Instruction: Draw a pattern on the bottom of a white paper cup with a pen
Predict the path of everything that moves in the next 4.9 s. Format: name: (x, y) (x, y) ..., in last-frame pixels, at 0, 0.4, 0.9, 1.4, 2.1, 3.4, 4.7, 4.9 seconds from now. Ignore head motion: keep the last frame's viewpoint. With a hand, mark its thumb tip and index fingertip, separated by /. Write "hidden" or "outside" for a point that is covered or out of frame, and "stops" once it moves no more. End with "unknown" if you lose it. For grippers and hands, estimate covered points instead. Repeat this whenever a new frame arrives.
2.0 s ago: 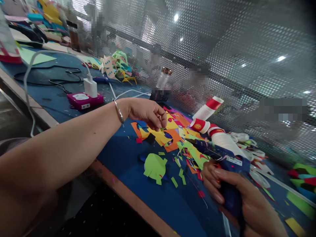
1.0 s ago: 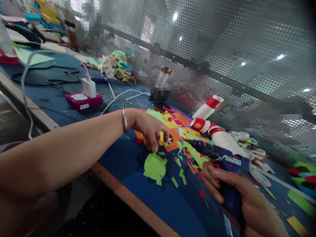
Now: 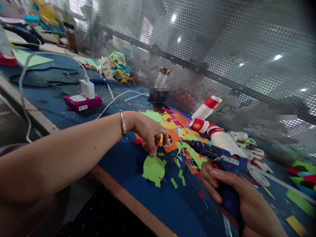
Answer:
white paper cup bottom with green paper base and tabs: (154, 169) (154, 169) (154, 169) (154, 169) (173, 127) (206, 158) (183, 134) (179, 139)
blue hot glue gun: (225, 165) (225, 164) (232, 162) (232, 162) (238, 162) (240, 164) (252, 184) (254, 186)
left hand: (151, 159)/(166, 148) (153, 161)/(165, 149) (155, 162)/(156, 151) (159, 164)/(159, 157) (166, 130)/(169, 122) (198, 151)/(196, 133) (183, 131)/(178, 117) (182, 136)/(177, 121)
right hand: (208, 167)/(212, 184) (207, 166)/(212, 184) (215, 163)/(223, 178) (215, 163)/(222, 178) (218, 162)/(224, 172) (215, 157)/(217, 166) unknown

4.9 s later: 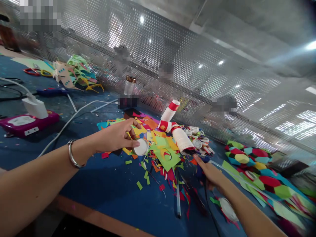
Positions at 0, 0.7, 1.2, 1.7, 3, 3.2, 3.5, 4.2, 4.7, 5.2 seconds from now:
white paper cup bottom with green paper base and tabs: (141, 147) (125, 170) (123, 170) (125, 170) (125, 171) stops
clear pen with black ends: (178, 196) (177, 195) (180, 184) (151, 169) (164, 159) (156, 170) (147, 171) (144, 172) (148, 170) (148, 160)
left hand: (141, 144)/(140, 130) (123, 165)/(124, 147) (118, 183)/(114, 167) (121, 179)/(119, 167) (120, 179)/(120, 164) (120, 180)/(121, 164) stops
right hand: (194, 160)/(195, 157) (187, 195)/(175, 191) (171, 181)/(171, 186) (146, 168)/(142, 167) (157, 164)/(152, 158) (156, 167)/(145, 164) (147, 170)/(137, 167) (143, 172)/(133, 171) (142, 163)/(141, 177) (142, 154)/(141, 167)

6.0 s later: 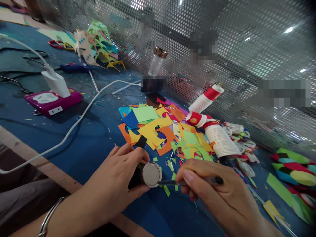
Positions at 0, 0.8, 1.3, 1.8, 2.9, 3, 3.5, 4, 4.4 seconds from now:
clear pen with black ends: (190, 182) (209, 187) (197, 188) (191, 185) (198, 199) (200, 198) (193, 191) (209, 177) (205, 173)
left hand: (142, 180)/(146, 165) (142, 180)/(147, 165) (144, 181)/(150, 165) (144, 181)/(150, 165) (145, 182)/(150, 166) (145, 182)/(150, 165) (145, 182)/(150, 166) (147, 185)/(160, 161) (170, 153)/(167, 151)
right hand: (184, 170)/(178, 189) (209, 177)/(193, 180) (196, 179)/(182, 180) (188, 180)/(177, 180) (192, 186)/(181, 193) (194, 184)/(183, 191) (190, 182)/(178, 183) (213, 165)/(197, 170) (208, 161)/(198, 167)

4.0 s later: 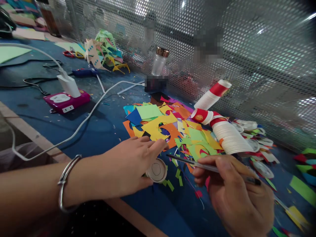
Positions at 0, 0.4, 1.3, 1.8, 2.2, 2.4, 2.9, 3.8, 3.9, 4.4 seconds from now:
clear pen with black ends: (213, 169) (209, 165) (200, 174) (192, 173) (196, 176) (195, 173) (201, 178) (197, 185) (197, 185) (195, 187)
left hand: (150, 178)/(164, 155) (172, 145)/(169, 145) (149, 180)/(172, 159) (150, 182)/(172, 157) (147, 182)/(171, 157) stops
right hand: (218, 157)/(201, 163) (212, 153)/(201, 160) (192, 163)/(184, 171) (182, 167)/(175, 166) (188, 166)/(179, 170) (188, 164)/(179, 167) (192, 167)/(182, 172) (186, 179)/(178, 177) (186, 178)/(178, 177) (184, 179)/(175, 180)

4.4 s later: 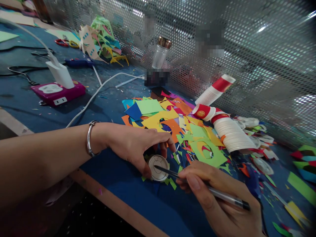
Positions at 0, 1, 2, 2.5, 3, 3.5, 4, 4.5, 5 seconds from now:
clear pen with black ends: (202, 186) (203, 182) (212, 183) (212, 180) (209, 182) (206, 179) (205, 185) (204, 186) (203, 187)
right hand: (189, 177)/(180, 179) (192, 171)/(182, 180) (200, 164)/(191, 183) (198, 165)/(191, 179) (195, 170)/(185, 173) (193, 172)/(184, 172) (192, 174)/(183, 174) (192, 176)/(182, 177) (189, 177)/(179, 175)

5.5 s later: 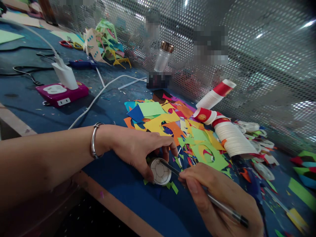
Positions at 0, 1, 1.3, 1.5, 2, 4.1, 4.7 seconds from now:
clear pen with black ends: (204, 192) (202, 197) (202, 197) (203, 198) (202, 200) (204, 198) (201, 199)
right hand: (192, 183)/(183, 183) (194, 185)/(182, 188) (193, 185)/(181, 189) (194, 185)/(182, 188) (196, 186)/(181, 190) (198, 185)/(188, 190) (194, 185)/(181, 185)

